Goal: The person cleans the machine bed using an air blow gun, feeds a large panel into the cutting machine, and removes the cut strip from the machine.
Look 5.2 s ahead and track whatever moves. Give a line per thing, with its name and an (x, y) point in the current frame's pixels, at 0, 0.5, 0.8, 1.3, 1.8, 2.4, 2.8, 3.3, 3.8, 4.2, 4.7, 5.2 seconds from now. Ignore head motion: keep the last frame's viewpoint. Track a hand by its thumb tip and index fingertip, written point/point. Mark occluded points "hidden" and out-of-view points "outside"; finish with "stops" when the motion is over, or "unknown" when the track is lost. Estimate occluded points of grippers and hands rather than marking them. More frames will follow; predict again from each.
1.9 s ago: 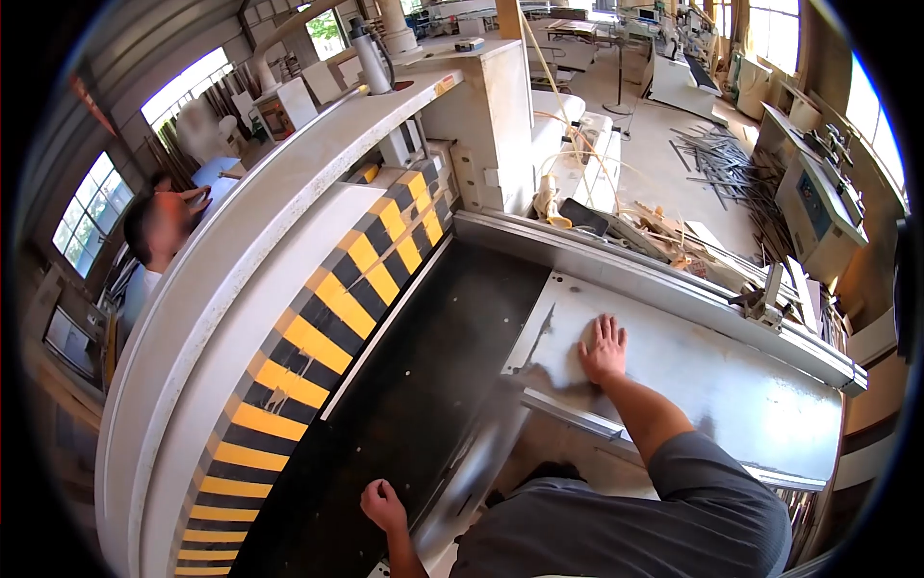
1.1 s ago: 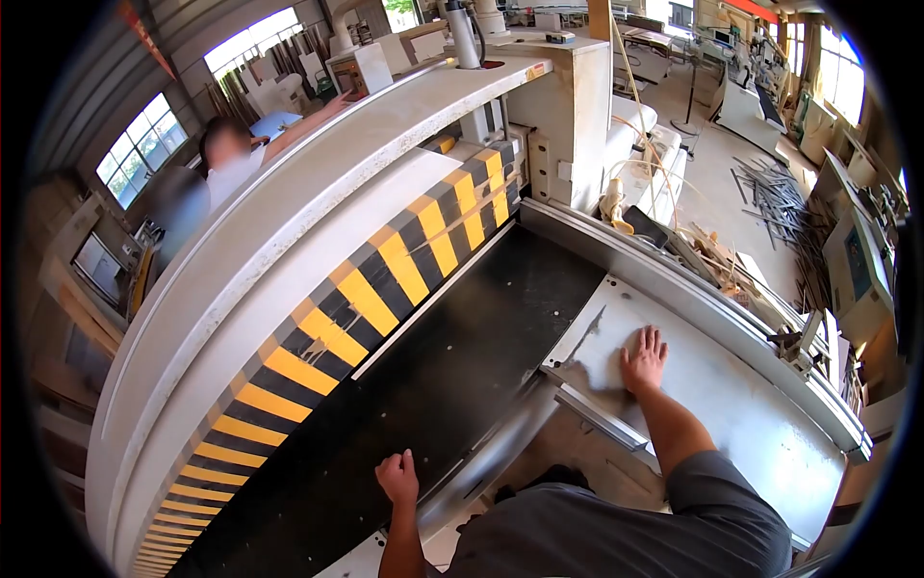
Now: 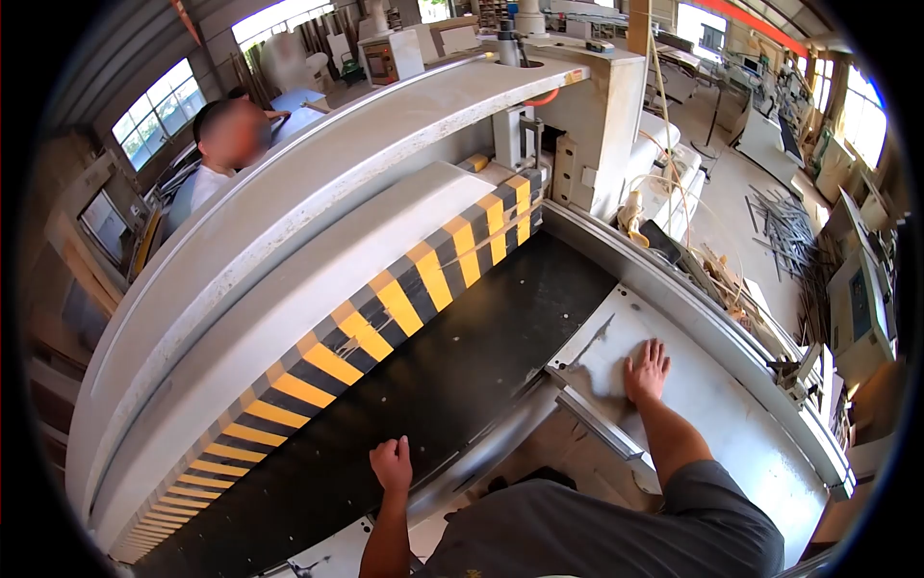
left hand: (404, 438)/(399, 452) (399, 435)/(395, 450) (399, 436)/(395, 450) (400, 436)/(395, 450) (399, 435)/(395, 450) (398, 436)/(394, 451) (398, 437)/(393, 452) (397, 436)/(393, 451) (397, 435)/(393, 450) (396, 435)/(392, 450) (397, 435)/(393, 450) (416, 414)/(410, 422)

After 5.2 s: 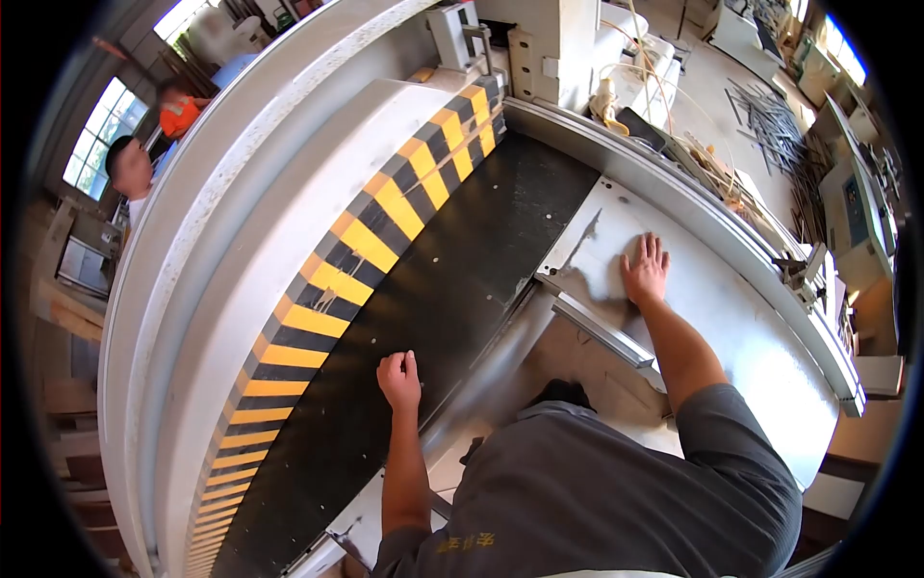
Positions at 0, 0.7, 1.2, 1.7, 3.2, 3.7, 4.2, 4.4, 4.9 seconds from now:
thin cut strip with dark face and pale edge: hidden hidden (432, 218) (466, 233) hidden hidden hidden hidden hidden
left hand: (411, 352)/(407, 361) (439, 293)/(433, 279) (425, 269)/(403, 254) (438, 301)/(415, 284) unknown

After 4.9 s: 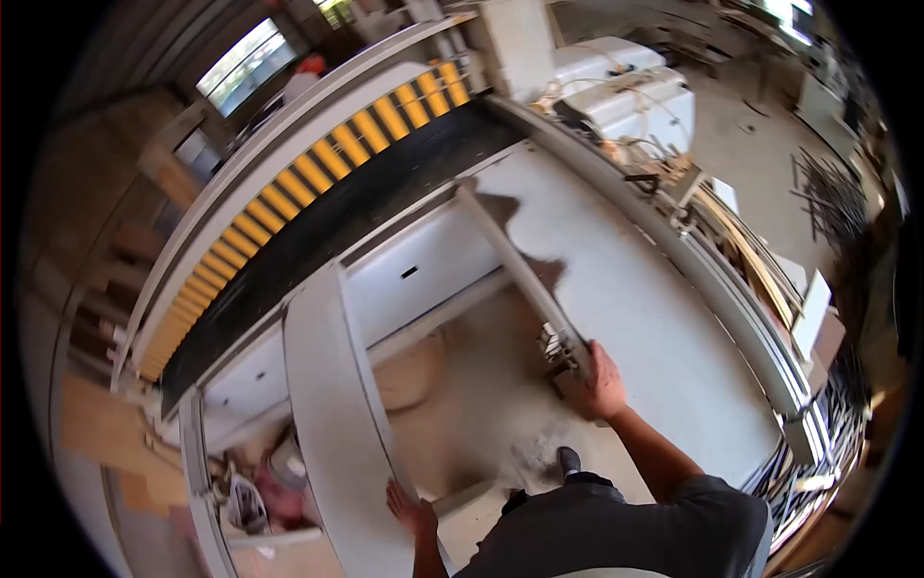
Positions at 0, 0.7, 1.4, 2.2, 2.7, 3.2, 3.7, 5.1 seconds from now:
left hand: (422, 501)/(394, 482) outside outside outside outside outside (279, 558)/(285, 558) (226, 406)/(226, 409)
right hand: (583, 377)/(596, 340) (514, 509)/(511, 477) outside outside outside (286, 553)/(289, 542) (271, 502)/(278, 491) (273, 305)/(287, 295)

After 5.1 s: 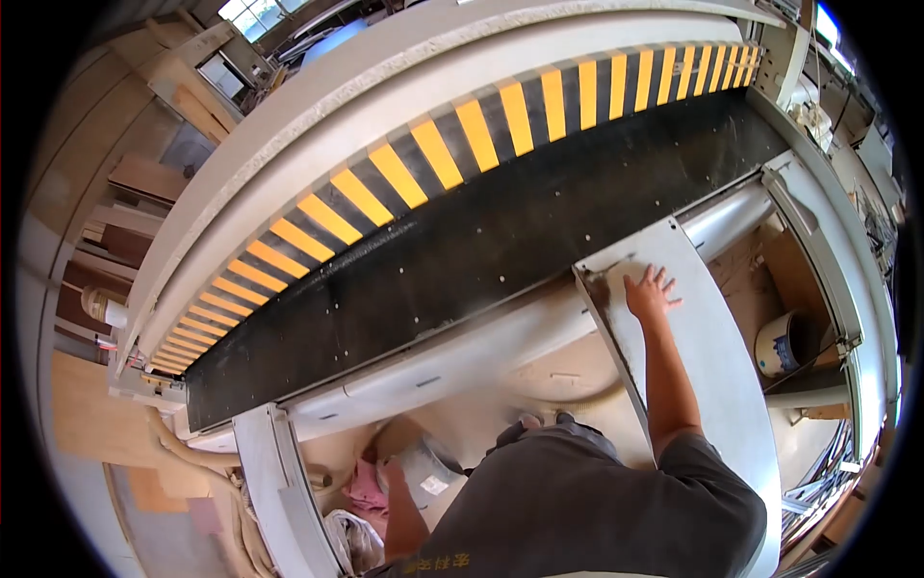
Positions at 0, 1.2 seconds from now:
left hand: (392, 452)/(383, 454) (317, 364)/(308, 388)

